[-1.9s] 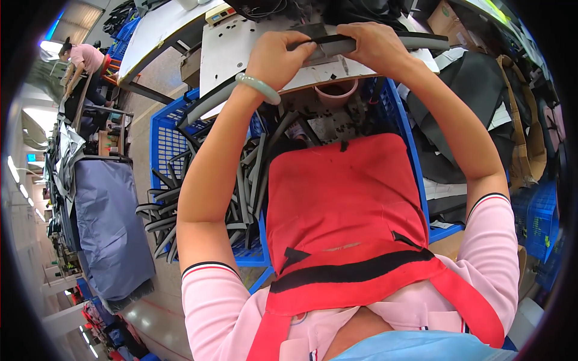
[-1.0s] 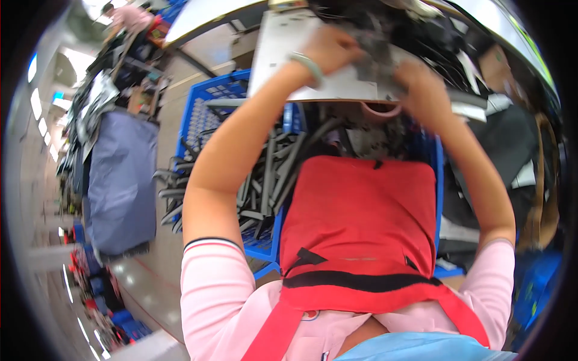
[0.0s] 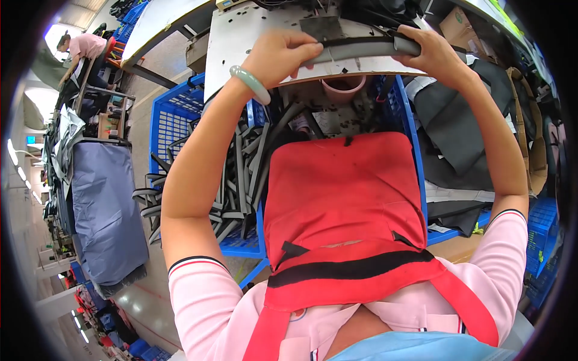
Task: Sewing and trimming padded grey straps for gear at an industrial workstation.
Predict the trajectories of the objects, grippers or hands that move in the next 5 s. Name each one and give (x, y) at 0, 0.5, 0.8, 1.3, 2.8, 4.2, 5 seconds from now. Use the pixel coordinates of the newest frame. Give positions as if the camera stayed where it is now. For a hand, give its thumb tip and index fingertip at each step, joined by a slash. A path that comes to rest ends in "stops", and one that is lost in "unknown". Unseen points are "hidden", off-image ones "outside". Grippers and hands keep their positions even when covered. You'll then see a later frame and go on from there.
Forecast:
bunch of padded grey straps: (357, 48) (358, 25) (355, 16) (352, 103) (378, 20) (388, 29) (384, 29)
left hand: (319, 50)/(317, 55) (320, 23)/(317, 24) (315, 15)/(316, 17) (365, 63)/(359, 64) (311, 16)/(310, 15) (322, 30)/(320, 30) (313, 27)/(307, 25)
right hand: (398, 55)/(398, 31) (392, 35)/(395, 12) (393, 31)/(398, 20) (321, 131)/(318, 124) (395, 38)/(406, 29) (399, 41)/(401, 15) (396, 47)/(395, 22)

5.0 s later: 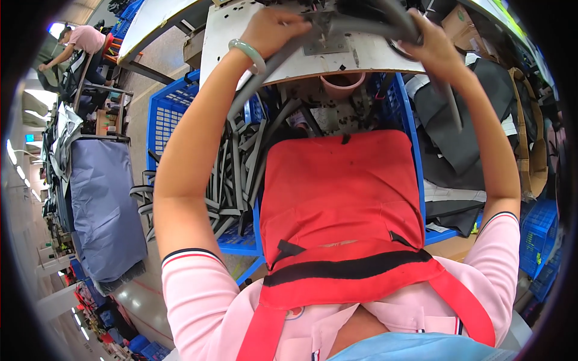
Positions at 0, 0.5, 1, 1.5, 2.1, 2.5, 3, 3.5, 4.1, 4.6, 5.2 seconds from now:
bunch of padded grey straps: (384, 25) (362, 74) (401, 51) (400, 26) (403, 14) (437, 21) (502, 301) hidden hidden hidden hidden
single padded grey strap: hidden hidden hidden hidden hidden (258, 18) (249, 43) (258, 46) (265, 50) (305, 71) (319, 89)
black-handled scissors: (399, 48) (399, 48) (399, 48) (399, 48) (399, 48) (399, 48) (399, 48) (399, 48) (401, 39) (362, 111) (358, 115)
left hand: (310, 23)/(304, 20) (317, 87)/(317, 91) (329, 74)/(332, 61) (311, 26)/(306, 25) (301, 13)/(300, 14) (265, 10)/(265, 12) (248, 40)/(242, 39) (256, 44)/(251, 44) (263, 44)/(257, 46) (301, 64)/(304, 61) (315, 82)/(319, 76)
right hand: (396, 44)/(396, 18) (391, 90)/(378, 65) (428, 65)/(421, 29) (420, 44)/(413, 18) (411, 33)/(408, 15) (431, 33)/(429, 12) (509, 278)/(517, 269) (471, 130)/(471, 122) (411, 41)/(409, 33) (358, 131)/(362, 106) (353, 127)/(357, 124)

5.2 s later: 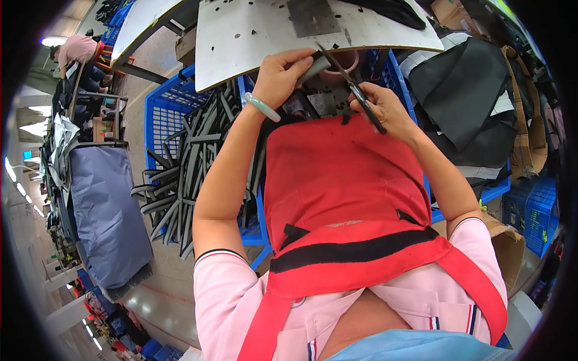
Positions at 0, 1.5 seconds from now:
single padded grey strap: (313, 68) (207, 55)
black-handled scissors: (355, 89) (393, 11)
left hand: (309, 61)/(313, 56) outside
right hand: (351, 102)/(354, 99) (400, 7)/(398, 3)

